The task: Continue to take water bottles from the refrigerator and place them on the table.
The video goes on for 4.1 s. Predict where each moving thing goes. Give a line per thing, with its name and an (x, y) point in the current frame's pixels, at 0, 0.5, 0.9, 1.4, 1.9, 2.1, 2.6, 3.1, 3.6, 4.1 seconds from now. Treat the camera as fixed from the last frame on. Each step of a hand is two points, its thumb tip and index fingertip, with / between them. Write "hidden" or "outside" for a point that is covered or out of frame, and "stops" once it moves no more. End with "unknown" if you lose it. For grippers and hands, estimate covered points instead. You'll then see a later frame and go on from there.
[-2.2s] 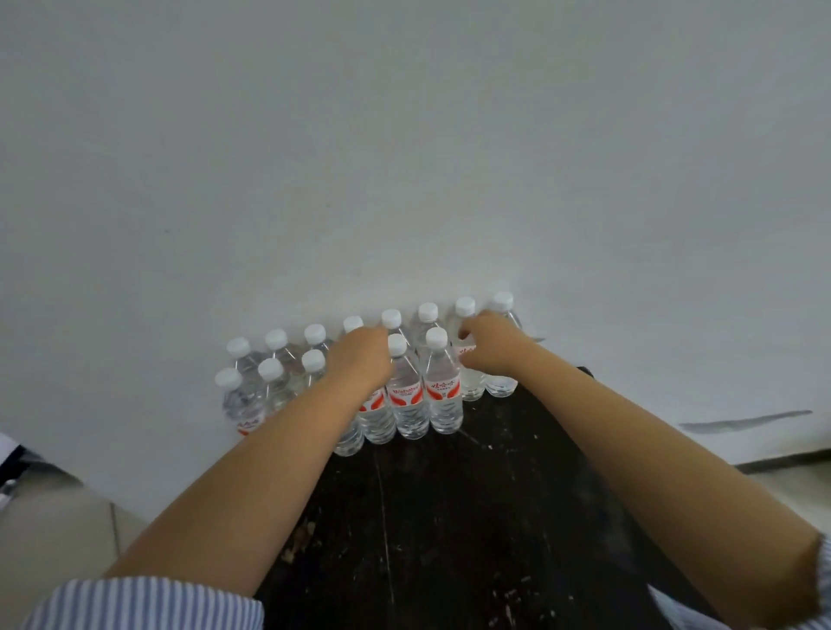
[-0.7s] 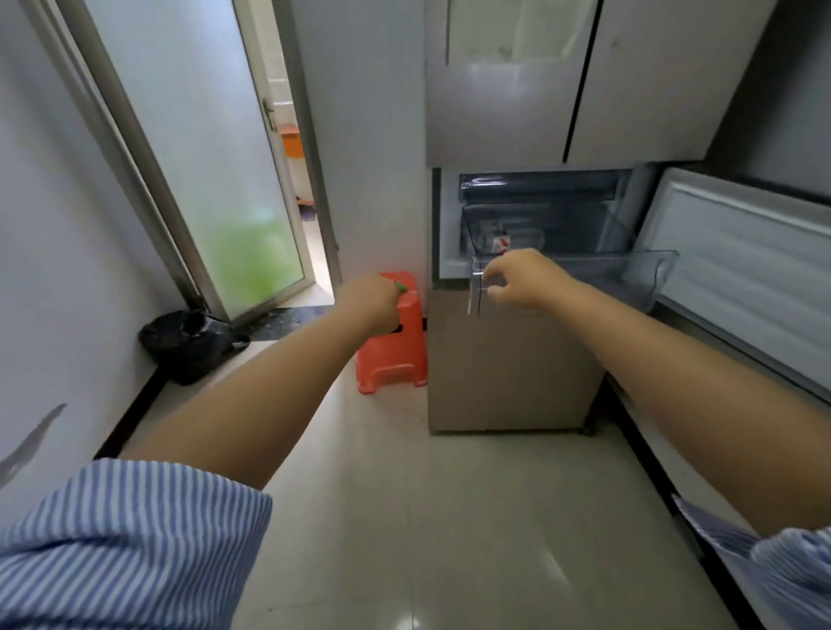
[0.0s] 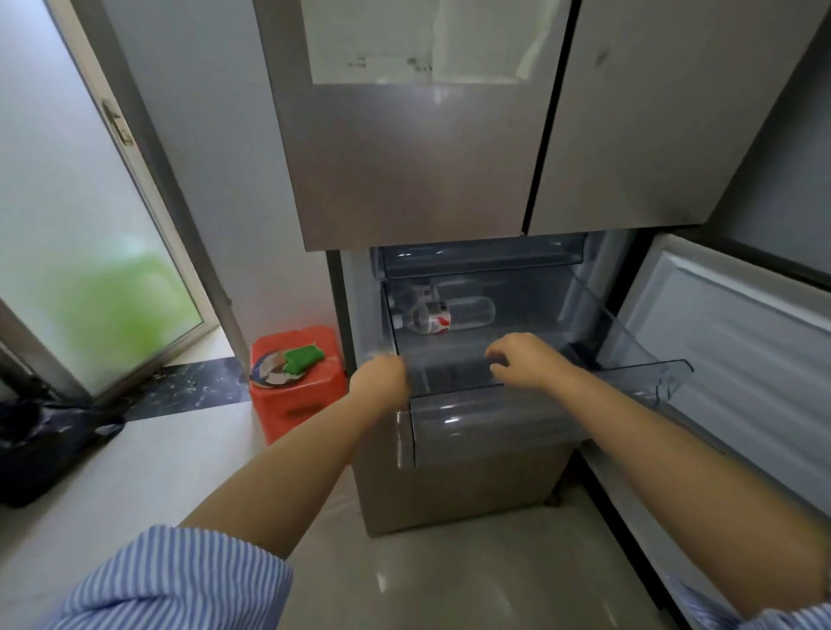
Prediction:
clear water bottle with red label: (448, 316) (450, 312) (461, 329) (515, 372) (535, 362) (539, 349) (480, 308) hidden hidden hidden
clear water bottle with red label: (439, 295) (439, 295) (439, 295) (455, 327) (466, 317) (464, 330) (402, 337) hidden hidden hidden
left hand: (396, 382)/(395, 379) (400, 360)/(390, 355) (398, 352)/(390, 349) (423, 334)/(404, 307) (448, 318)/(431, 311) (457, 292)/(436, 295) (374, 266)/(342, 282) unknown
right hand: (490, 366)/(484, 354) (435, 330)/(421, 307) (449, 336)/(435, 316) (491, 400)/(471, 362) (517, 366)/(505, 340) (526, 351)/(527, 321) (456, 293)/(466, 245) unknown

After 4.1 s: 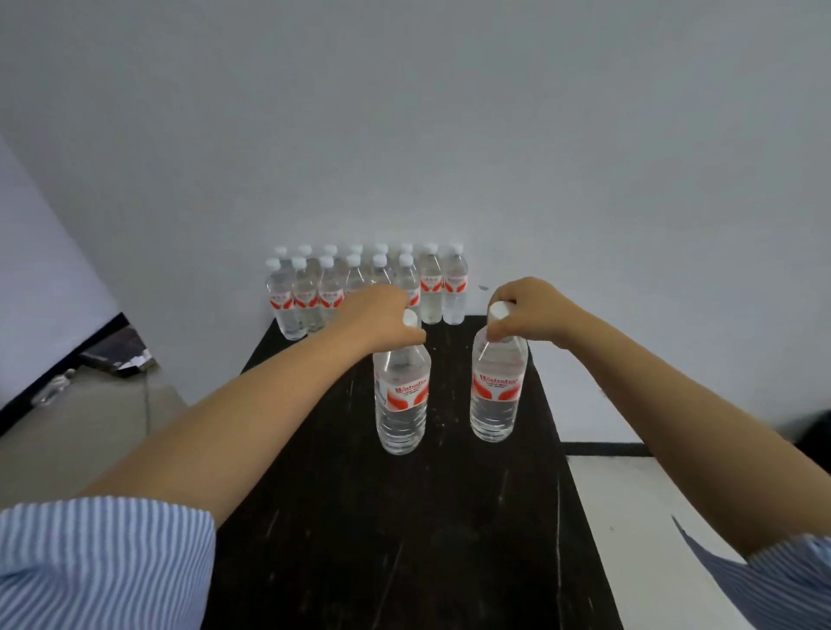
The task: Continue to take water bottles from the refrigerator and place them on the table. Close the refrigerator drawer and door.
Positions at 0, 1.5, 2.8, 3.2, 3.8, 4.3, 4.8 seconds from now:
clear water bottle with red label: (497, 377) (455, 288) hidden hidden hidden hidden hidden
clear water bottle with red label: (403, 386) (427, 274) hidden hidden hidden hidden hidden
left hand: (420, 329)/(397, 327) (434, 259)/(434, 258) unknown
right hand: (483, 335)/(487, 323) (461, 273)/(466, 261) unknown

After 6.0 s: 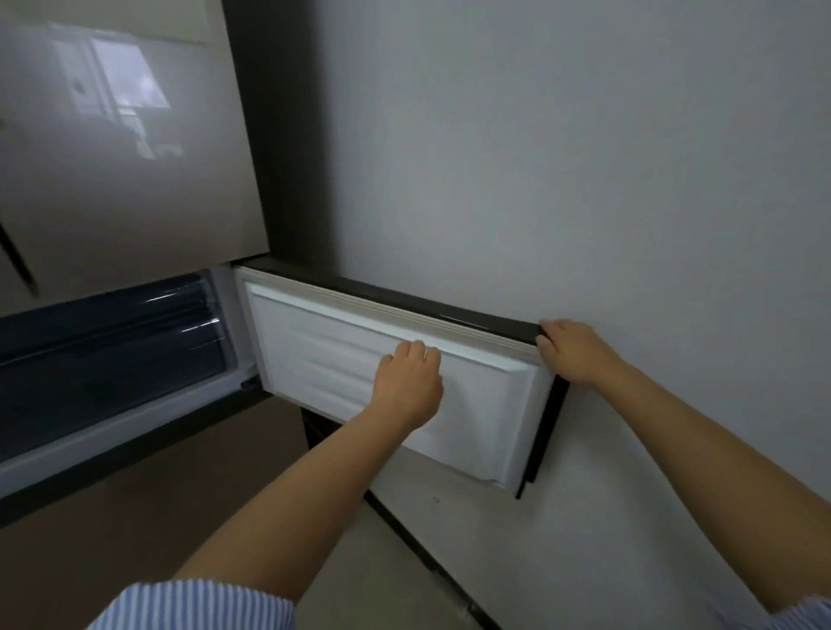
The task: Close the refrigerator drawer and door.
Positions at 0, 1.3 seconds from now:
refrigerator compartment door with white lining: (396, 370) (205, 385)
left hand: (434, 369)/(427, 351) outside
right hand: (537, 339)/(542, 328) outside

